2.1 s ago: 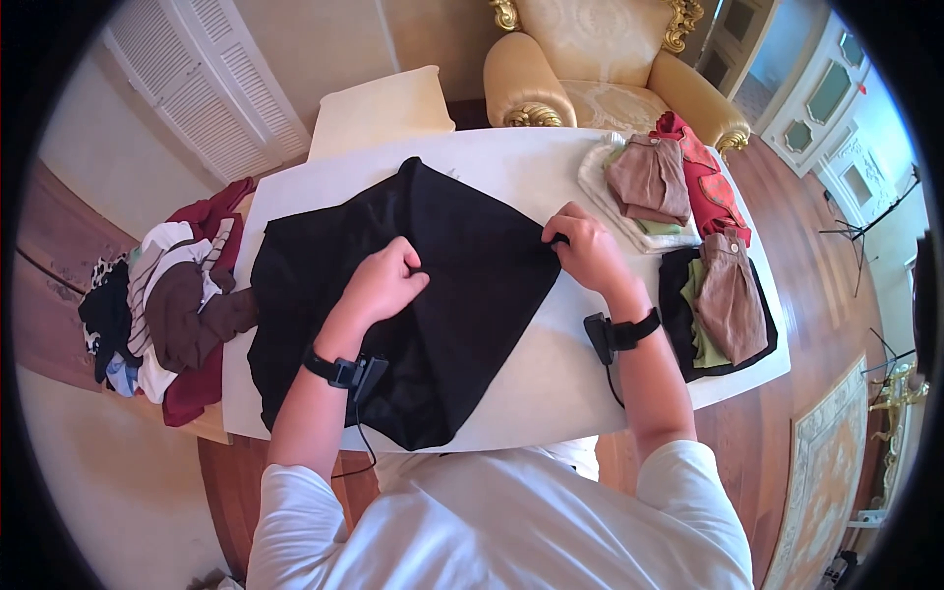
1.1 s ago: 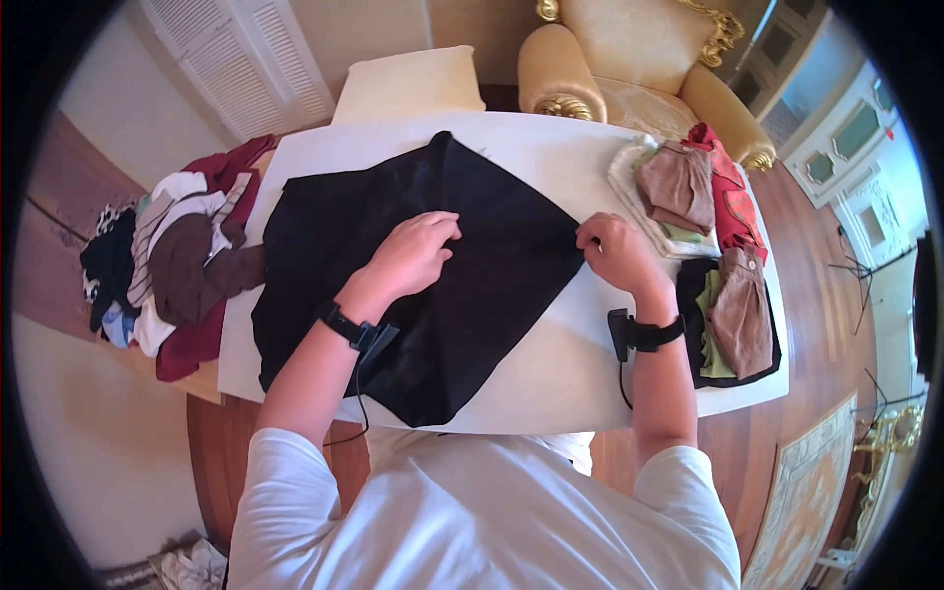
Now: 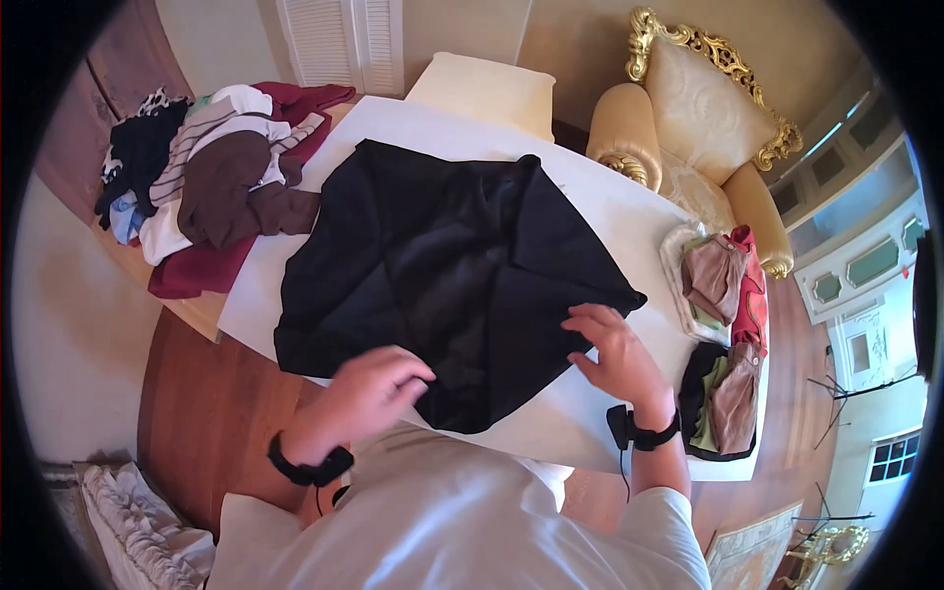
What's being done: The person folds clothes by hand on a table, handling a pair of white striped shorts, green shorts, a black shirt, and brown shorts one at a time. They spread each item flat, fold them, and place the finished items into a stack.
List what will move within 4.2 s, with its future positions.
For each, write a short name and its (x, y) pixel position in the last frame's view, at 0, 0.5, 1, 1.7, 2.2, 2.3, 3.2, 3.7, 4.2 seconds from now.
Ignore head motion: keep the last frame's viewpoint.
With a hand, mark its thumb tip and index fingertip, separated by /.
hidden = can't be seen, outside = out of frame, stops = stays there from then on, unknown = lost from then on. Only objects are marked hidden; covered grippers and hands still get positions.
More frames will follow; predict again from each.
black buttoned shirt: (443, 280) (424, 272) (438, 273) (422, 276) (430, 269) (430, 267) (440, 253) (450, 252) (440, 252)
left hand: (420, 387)/(424, 376) (488, 430)/(500, 383) (480, 414)/(482, 377) (458, 413)/(459, 397) (452, 433)/(456, 402) (454, 417)/(453, 392) (459, 360)/(458, 306) (477, 386)/(488, 366) (476, 376)/(481, 364)
right hand: (578, 359)/(571, 329) (549, 388)/(534, 349) (635, 294)/(643, 290) (528, 406)/(511, 369) (537, 377)/(517, 359) (537, 365)/(522, 348) (533, 304)/(525, 289) (546, 192)/(548, 177) (536, 181)/(543, 169)

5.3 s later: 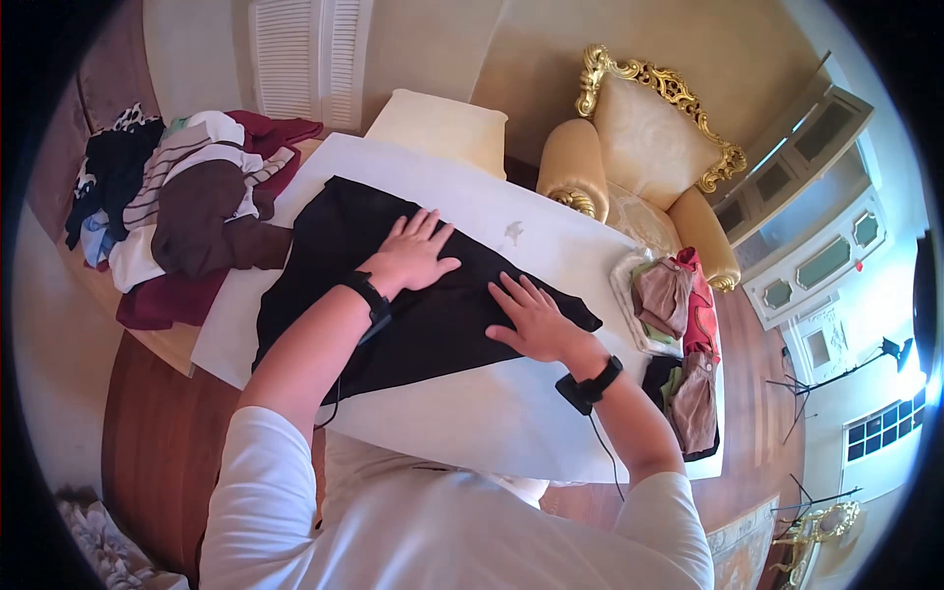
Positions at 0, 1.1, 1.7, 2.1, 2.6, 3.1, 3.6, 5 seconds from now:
black buttoned shirt: (420, 310) (411, 300) (412, 318) (413, 303) (413, 309) (428, 323) (400, 276) (379, 353)
left hand: (454, 261)/(447, 225) (419, 226)/(411, 214) (433, 303)/(424, 288) (432, 260)/(410, 241) (417, 281)/(412, 240) (451, 307)/(449, 289) (452, 313)/(455, 300) (413, 299)/(420, 274)
right hand: (490, 332)/(496, 287) (577, 320)/(572, 309) (578, 309)/(572, 305) (582, 304)/(575, 296) (582, 304)/(572, 299) (577, 302)/(584, 307) (578, 325)/(589, 328) (386, 270)/(380, 249)

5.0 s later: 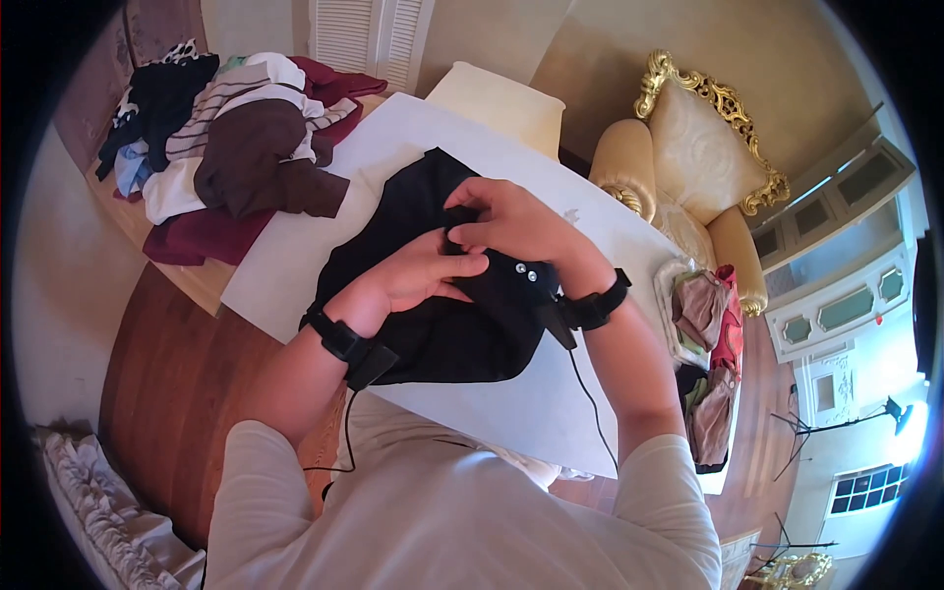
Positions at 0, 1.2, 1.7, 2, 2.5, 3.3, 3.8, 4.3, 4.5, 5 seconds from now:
black buttoned shirt: (435, 317) (422, 279) (416, 278) (417, 278) (419, 264) (545, 304) (555, 308) (587, 327) (574, 327) (580, 322)
left hand: (480, 267)/(487, 244) (374, 232)/(367, 224) (365, 233)/(345, 223) (358, 234)/(348, 207) (362, 240)/(343, 219) (417, 235)/(399, 217) (447, 220)/(432, 223) (569, 301)/(575, 292) (546, 317)/(563, 300) (550, 362)/(563, 331)
right hand: (458, 234)/(453, 211) (465, 317)/(467, 261) unknown

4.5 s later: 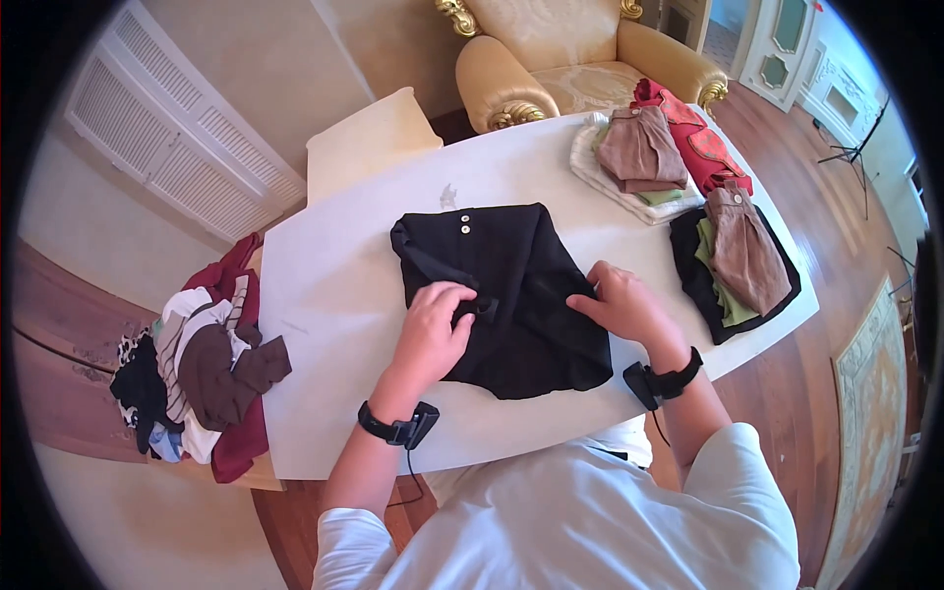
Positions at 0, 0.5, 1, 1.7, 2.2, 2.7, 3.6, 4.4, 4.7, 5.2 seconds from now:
black buttoned shirt: (506, 302) (500, 298) (472, 299) (466, 288) (465, 289) (469, 276) (464, 277) (465, 275) (462, 268) (440, 305)
left hand: (469, 319)/(469, 294) (497, 359)/(487, 322) (463, 322)/(443, 299) (432, 318)/(441, 285) (434, 273)/(418, 252) (451, 271)/(446, 241) (470, 363)/(452, 293) (398, 335)/(420, 307) (400, 353)/(417, 297) (381, 299)/(394, 280)
right hand: (578, 299)/(594, 282) (578, 305)/(570, 267) (478, 257)/(467, 244) (526, 344)/(475, 323) (520, 329)/(479, 298) (519, 328)/(468, 307) (513, 348)/(467, 289) (503, 321)/(461, 300) (501, 301)/(464, 289) (482, 253)/(461, 256)

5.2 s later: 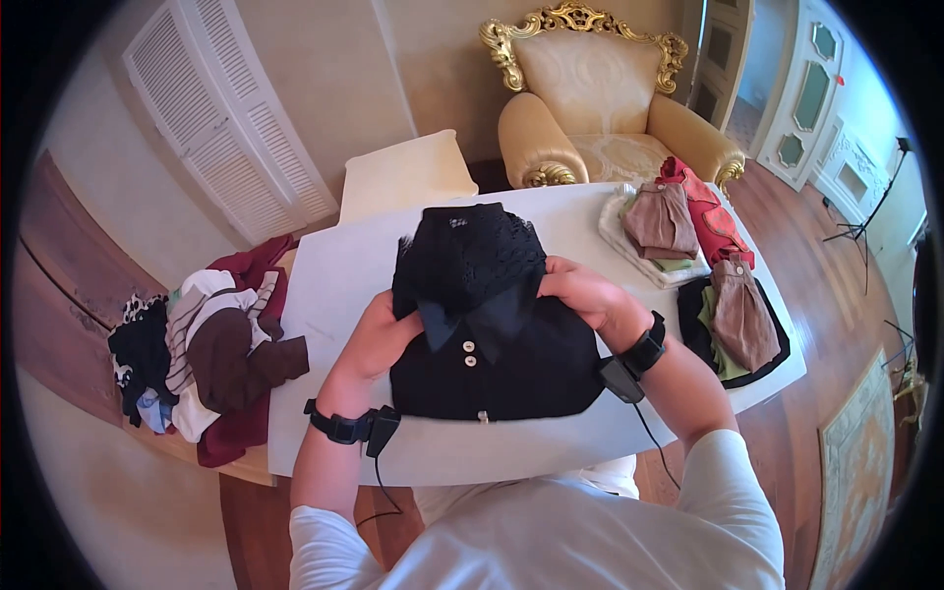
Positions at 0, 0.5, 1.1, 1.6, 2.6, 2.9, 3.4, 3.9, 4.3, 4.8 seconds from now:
left hand: (436, 311)/(447, 299) (438, 291)/(458, 303) (434, 305)/(449, 321) (436, 318)/(429, 335) (419, 309)/(419, 339) (429, 320)/(419, 340) (423, 314)/(414, 334) (414, 312)/(422, 332) (422, 331)/(413, 349) (428, 300)/(426, 314)
right hand: (526, 289)/(506, 289) (528, 278)/(526, 284) (540, 304)/(563, 300) (545, 307)/(552, 315) (567, 330)/(568, 320) (549, 325)/(554, 305) (562, 347)/(569, 333) (558, 339)/(567, 327) (535, 321)/(545, 322) (511, 283)/(530, 279)

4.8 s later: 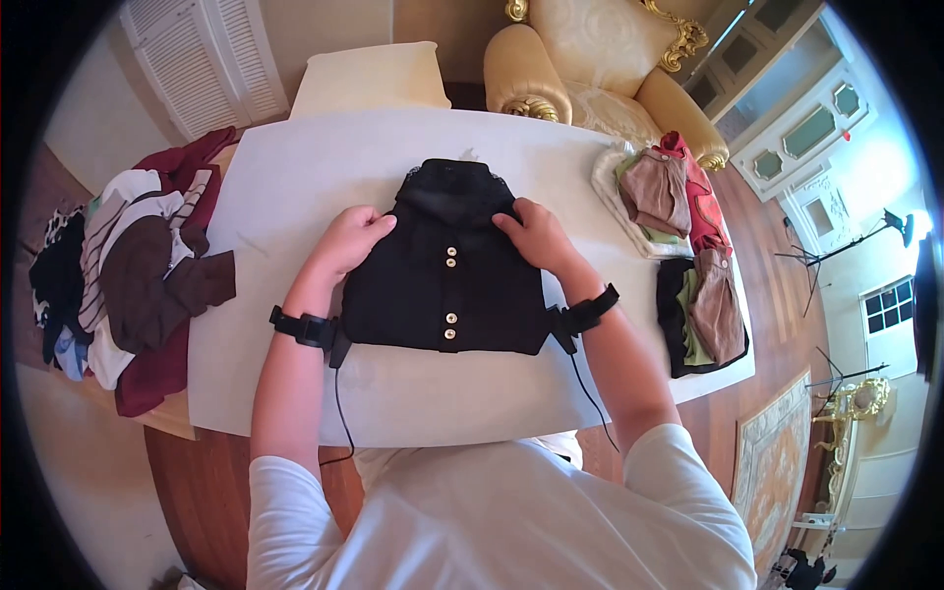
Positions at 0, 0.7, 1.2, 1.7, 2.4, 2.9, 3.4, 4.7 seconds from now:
black buttoned shirt: (448, 263) (452, 266) (454, 265) (458, 276) (458, 297) stops
left hand: (392, 219)/(384, 235) (364, 309)/(345, 320) (361, 295)/(350, 299) (371, 315)/(365, 317) (397, 261)/(397, 223) (389, 279)/(400, 270) (408, 249)/(401, 230) (375, 260)/(393, 249)
right hand: (494, 215)/(512, 214) (547, 314)/(557, 299) (538, 322)/(550, 293) (548, 317)/(552, 290) (511, 269)/(517, 246) (513, 248)/(508, 220) (495, 243)/(488, 213) (502, 221)/(486, 187)

